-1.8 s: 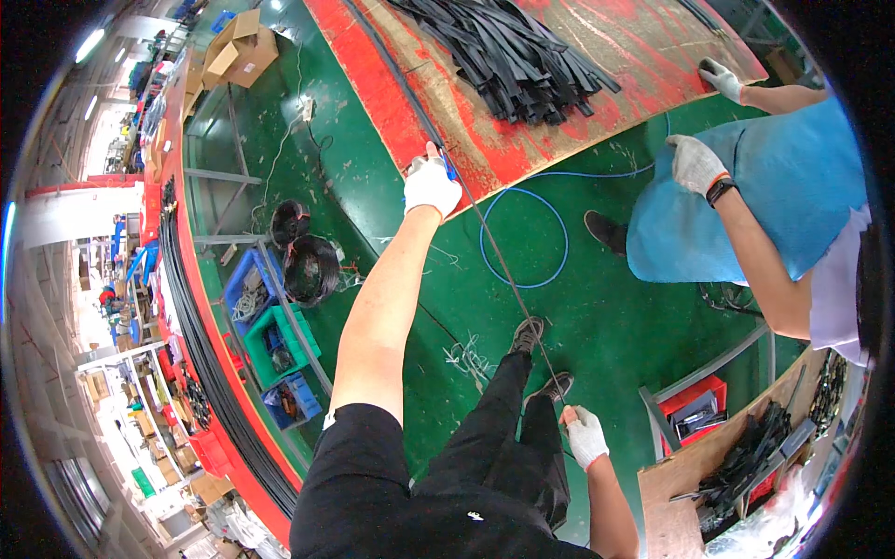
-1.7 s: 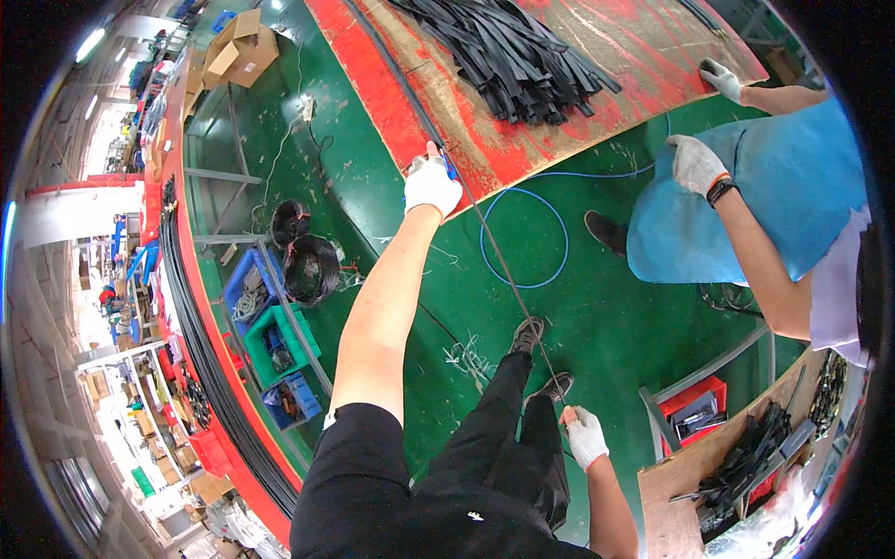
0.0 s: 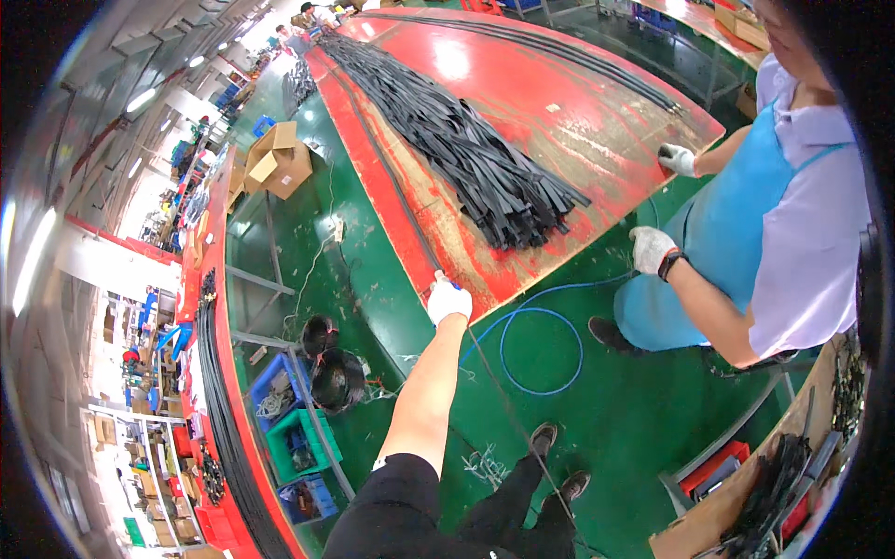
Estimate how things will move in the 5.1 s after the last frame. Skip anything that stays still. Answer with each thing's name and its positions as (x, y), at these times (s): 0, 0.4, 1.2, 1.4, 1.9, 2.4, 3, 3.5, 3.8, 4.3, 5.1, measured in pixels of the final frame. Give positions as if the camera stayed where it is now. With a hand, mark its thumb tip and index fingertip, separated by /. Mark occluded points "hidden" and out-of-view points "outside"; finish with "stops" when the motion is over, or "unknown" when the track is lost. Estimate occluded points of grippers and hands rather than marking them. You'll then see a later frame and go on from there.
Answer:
thin black wire: (517, 422) (519, 402) (524, 409) (512, 394) (523, 398) (534, 432) (516, 399) (522, 407) (523, 425) (530, 441) (522, 405)
blue air blow gun: (456, 286) (470, 291) (474, 291) (466, 290) (472, 292) (469, 295) (467, 288) (474, 292) stops
left hand: (461, 289)/(440, 272) (469, 292)/(449, 273) (473, 294)/(453, 276) (467, 294)/(447, 276) (475, 296)/(452, 277) (472, 298)/(452, 277) (468, 292)/(447, 273) (479, 297)/(456, 276) (477, 295)/(455, 277) (478, 290)/(459, 280) (484, 290)/(459, 278)
right hand: (590, 554)/(586, 557) (559, 481)/(558, 489) (567, 497)/(567, 500) (557, 472)/(554, 476) (574, 487)/(571, 491) (596, 554)/(597, 554) (563, 486)/(560, 494) (570, 495)/(571, 502) (572, 524)/(570, 528) (587, 556)/outside (568, 499)/(567, 502)

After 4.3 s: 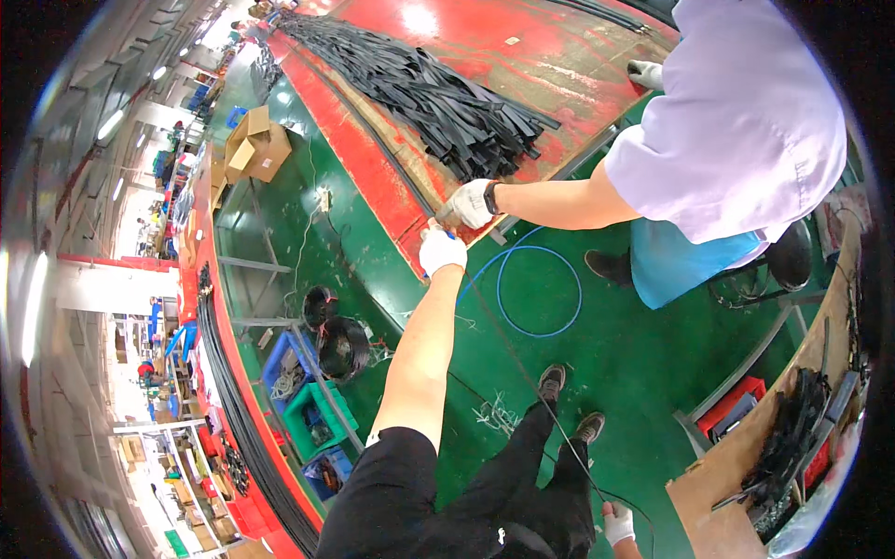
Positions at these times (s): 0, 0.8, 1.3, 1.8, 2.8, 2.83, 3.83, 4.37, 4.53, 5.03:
thin black wire: (531, 384) (516, 346) (537, 358) (535, 355) (521, 319) (519, 316) (490, 268) (491, 279) (487, 278) hidden
blue air blow gun: (449, 235) (449, 240) (453, 238) (454, 237) (461, 237) (461, 236) (469, 244) (467, 248) (465, 252) (475, 250)
left hand: (451, 230)/(430, 223) (457, 229)/(429, 221) (462, 228)/(435, 223) (462, 228)/(435, 222) (465, 229)/(439, 224) (466, 228)/(440, 223) (470, 234)/(445, 227) (467, 235)/(442, 231) (468, 239)/(442, 234) (476, 237)/(451, 232)
right hand: (603, 504)/(603, 511) (576, 444)/(576, 447) (614, 478)/(614, 481) (598, 495)/(598, 495) (561, 388)/(560, 397) (557, 379)/(556, 388) (488, 270)/(488, 280) (489, 288)/(492, 299) (487, 281)/(490, 290) (479, 258)/(489, 272)

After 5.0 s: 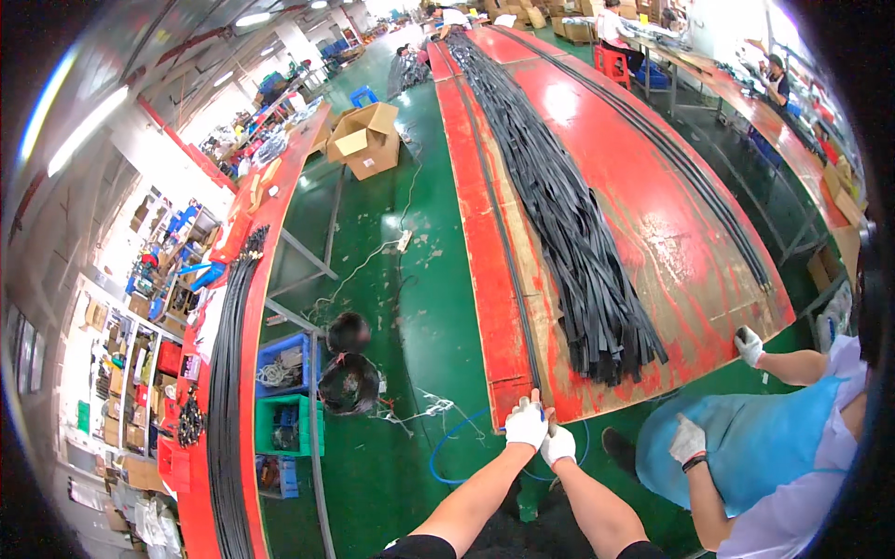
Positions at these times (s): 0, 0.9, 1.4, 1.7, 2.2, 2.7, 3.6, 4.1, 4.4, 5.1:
blue air blow gun: (543, 415) (512, 414) (518, 408) (521, 405) (526, 399) (526, 391) (525, 372) stops
left hand: (552, 410)/(533, 391) (527, 431)/(521, 399) (533, 423)/(529, 397) (535, 404)/(528, 400) (531, 426)/(518, 428) (521, 406)/(517, 386) (523, 449)/(528, 422) (468, 401)/(472, 393) (465, 408)/(467, 403) (423, 459)/(421, 452)
right hand: (542, 423)/(541, 434) (543, 429)/(549, 436) (537, 414)/(542, 422) (521, 406)/(526, 411) (550, 529)/(551, 531) (555, 527)/(555, 527) (530, 443)/(535, 442) (518, 422)/(523, 421) (525, 474)/(532, 470) outside

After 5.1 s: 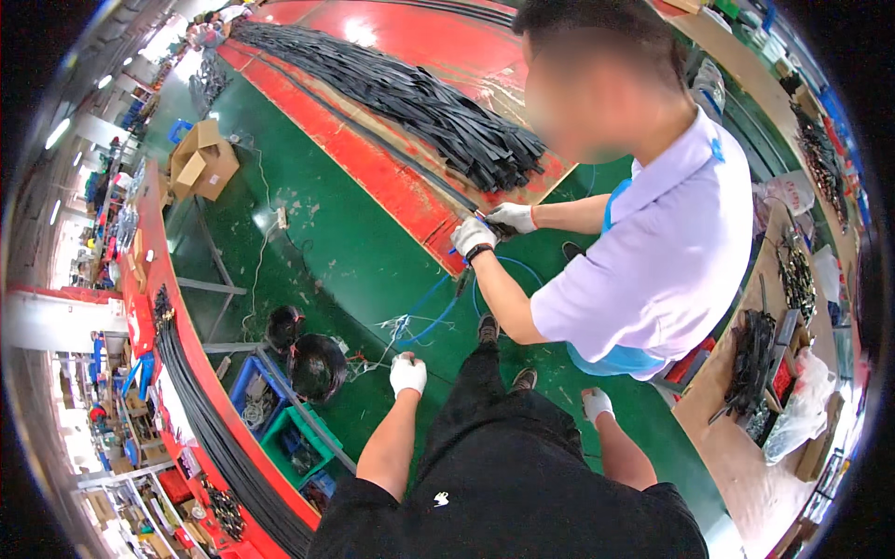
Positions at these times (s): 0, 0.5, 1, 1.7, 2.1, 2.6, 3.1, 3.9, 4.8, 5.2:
left hand: (417, 359)/(411, 357) (412, 385)/(407, 383) (421, 371)/(416, 369) (421, 379)/(415, 377) (428, 364)/(422, 361) (419, 381)/(414, 379) (429, 371)/(424, 369) (425, 382)/(420, 379) (428, 382)/(423, 380) (423, 374)/(419, 372)
right hand: (584, 392)/(582, 395) (585, 396)/(583, 398) (579, 382)/(580, 385) (572, 400)/(573, 403) (573, 390)/(571, 392) (566, 385)/(565, 388) (573, 388)/(572, 389) (565, 385)/(566, 387) (570, 391)/(569, 392) (562, 386)/(562, 388)

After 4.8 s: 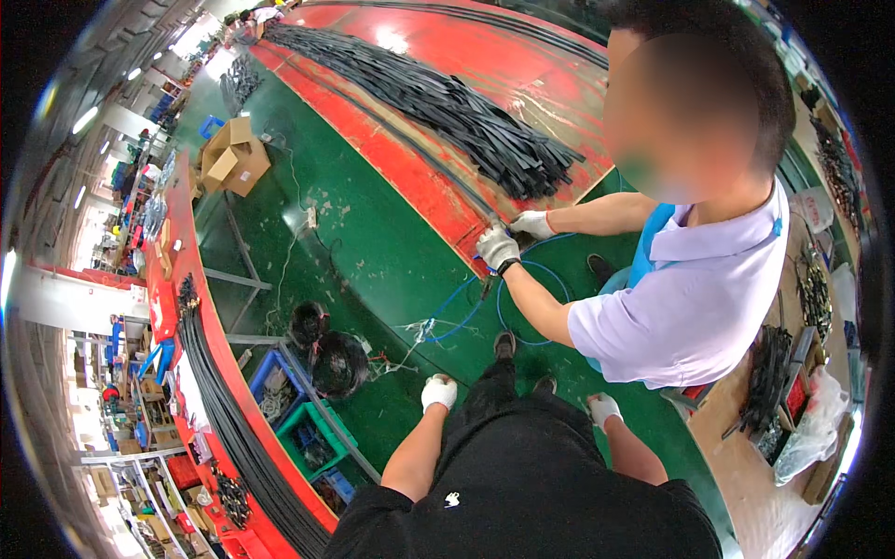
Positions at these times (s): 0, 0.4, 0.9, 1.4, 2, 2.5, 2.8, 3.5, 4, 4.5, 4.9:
left hand: (450, 381)/(445, 378) (446, 372)/(442, 370) (447, 377)/(444, 376) (451, 372)/(448, 370) (455, 370)/(453, 370) (453, 367)/(449, 367) (455, 364)/(451, 364) (455, 368)/(450, 373) (459, 237)/(457, 225) (461, 217)/(465, 218) (438, 267)/(435, 269)
right hand: (589, 398)/(588, 399) (582, 393)/(582, 395) (586, 397)/(586, 399) (584, 392)/(584, 395) (588, 394)/(589, 395) (585, 404)/(585, 407) (583, 405)/(583, 409) (584, 406)/(582, 413) (578, 408)/(579, 414) (575, 412)/(576, 418) (583, 402)/(583, 407)

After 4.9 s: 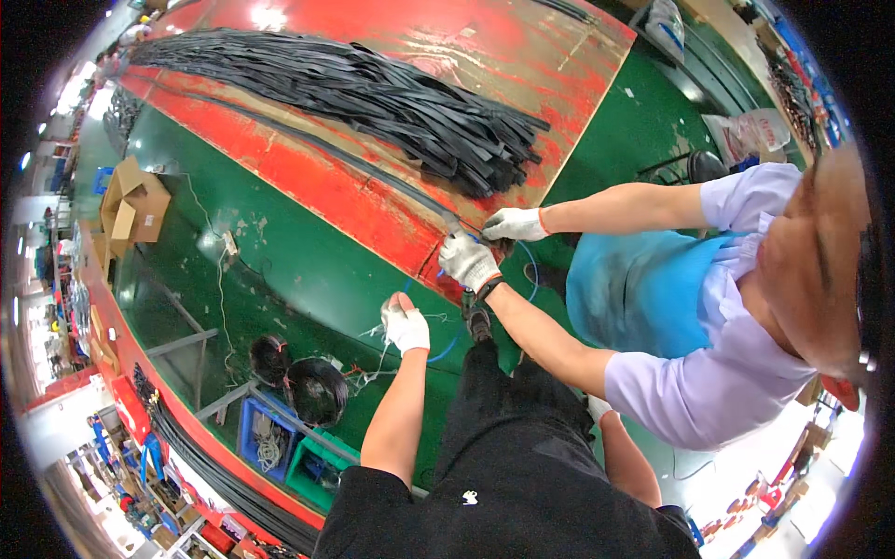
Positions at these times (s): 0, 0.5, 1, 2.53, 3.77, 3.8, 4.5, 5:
blue air blow gun: hidden hidden hidden (448, 324) (464, 265) (463, 265) (473, 265) (471, 249)
left hand: (403, 296)/(398, 296) (403, 348)/(395, 350) (421, 351)/(411, 354) (462, 325)/(436, 322) (467, 282)/(453, 260) (467, 281)/(454, 258) (480, 282)/(449, 259) (478, 268)/(441, 240)
right hand: (586, 385)/(586, 386) (601, 369)/(601, 369) (607, 363)/(607, 364) (596, 357)/(596, 357) (485, 234)/(484, 231) (482, 234)/(482, 231) (474, 233)/(471, 229) (473, 233)/(469, 232)

